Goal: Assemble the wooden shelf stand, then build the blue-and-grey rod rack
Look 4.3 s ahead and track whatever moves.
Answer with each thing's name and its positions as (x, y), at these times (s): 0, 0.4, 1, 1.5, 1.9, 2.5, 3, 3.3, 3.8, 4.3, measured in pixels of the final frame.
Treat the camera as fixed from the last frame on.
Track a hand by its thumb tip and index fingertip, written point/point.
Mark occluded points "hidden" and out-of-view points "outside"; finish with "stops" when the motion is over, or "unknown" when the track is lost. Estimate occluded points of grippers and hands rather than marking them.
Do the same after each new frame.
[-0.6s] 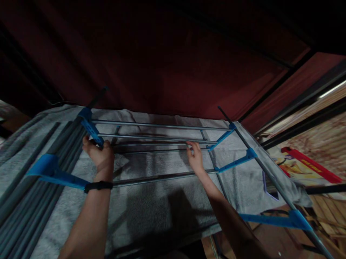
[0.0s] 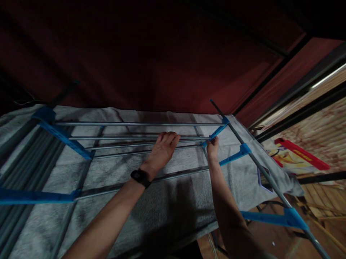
left hand: (172, 146)/(180, 138) (188, 138)/(191, 138) (188, 135)/(193, 135) (187, 136)/(191, 135) (187, 136)/(191, 134) (183, 139)/(187, 132) (78, 158)/(61, 150) (72, 147)/(60, 140) (66, 146)/(65, 143) (63, 140)/(37, 129)
right hand: (208, 142)/(211, 136) (208, 138)/(210, 138) (210, 135)/(211, 136) (210, 136)/(210, 136) (209, 135)/(209, 136) (208, 136)/(209, 139) (208, 136)/(209, 139) (208, 136)/(209, 139) (208, 136)/(208, 139) (170, 146)/(165, 135)

